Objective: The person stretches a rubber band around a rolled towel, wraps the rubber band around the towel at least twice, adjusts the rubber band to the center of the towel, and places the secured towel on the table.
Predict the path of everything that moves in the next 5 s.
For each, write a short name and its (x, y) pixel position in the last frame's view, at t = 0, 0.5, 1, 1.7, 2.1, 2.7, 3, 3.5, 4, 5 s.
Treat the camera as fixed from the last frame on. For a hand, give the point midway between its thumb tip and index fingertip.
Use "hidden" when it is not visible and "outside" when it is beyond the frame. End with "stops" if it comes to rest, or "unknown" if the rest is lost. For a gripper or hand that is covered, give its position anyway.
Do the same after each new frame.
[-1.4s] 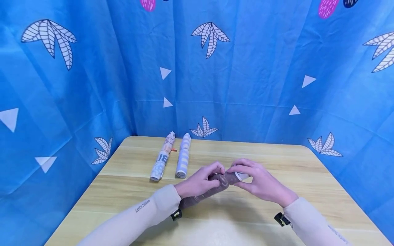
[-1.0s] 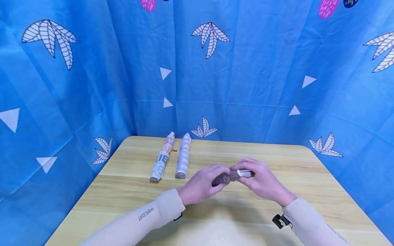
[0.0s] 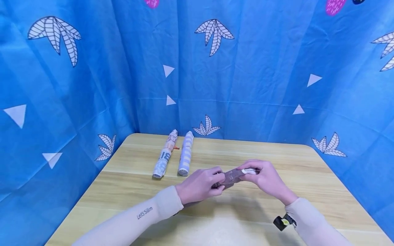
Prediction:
thin rubber band: (232, 176) (230, 172) (229, 175) (233, 173) (234, 174) (234, 171) (232, 170) (232, 178) (233, 177) (238, 169)
left hand: (219, 187) (219, 181) (220, 178) (226, 181) (222, 186) (219, 181) (219, 178) (221, 180) (226, 179) (216, 177)
right hand: (238, 174) (238, 168) (239, 176) (239, 175) (238, 175) (242, 167) (243, 171) (243, 176) (244, 174) (247, 167)

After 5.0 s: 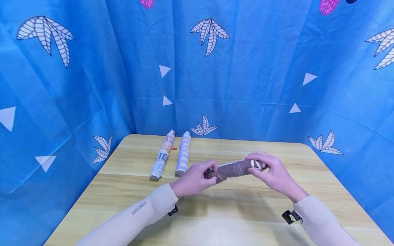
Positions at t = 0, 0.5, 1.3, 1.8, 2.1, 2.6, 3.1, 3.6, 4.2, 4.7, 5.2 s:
rolled brown towel: (220, 173) (219, 178) (222, 178) (222, 182) (220, 181) (222, 180) (223, 181) (224, 181) (222, 173) (209, 165) (203, 162)
thin rubber band: (236, 169) (237, 171) (239, 171) (237, 177) (237, 174) (238, 174) (240, 173) (239, 175) (235, 162) hidden hidden
left hand: (213, 177) (215, 175) (221, 183) (213, 191) (215, 183) (219, 183) (219, 188) (214, 191) (218, 180) (209, 163) (202, 158)
right hand: (245, 166) (246, 172) (247, 170) (246, 176) (243, 171) (244, 172) (246, 171) (247, 172) (243, 152) (241, 152) (239, 159)

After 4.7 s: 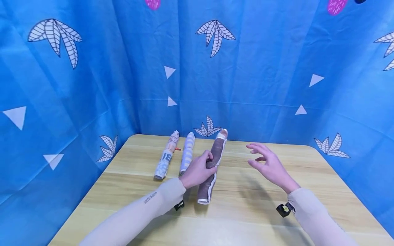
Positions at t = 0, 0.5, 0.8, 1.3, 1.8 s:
rolled brown towel: (213, 165) (207, 162) (206, 161) stops
left hand: (213, 164) (206, 159) (205, 155) (204, 152) (204, 151)
right hand: (246, 153) (243, 160) (242, 164) (242, 166) (241, 169)

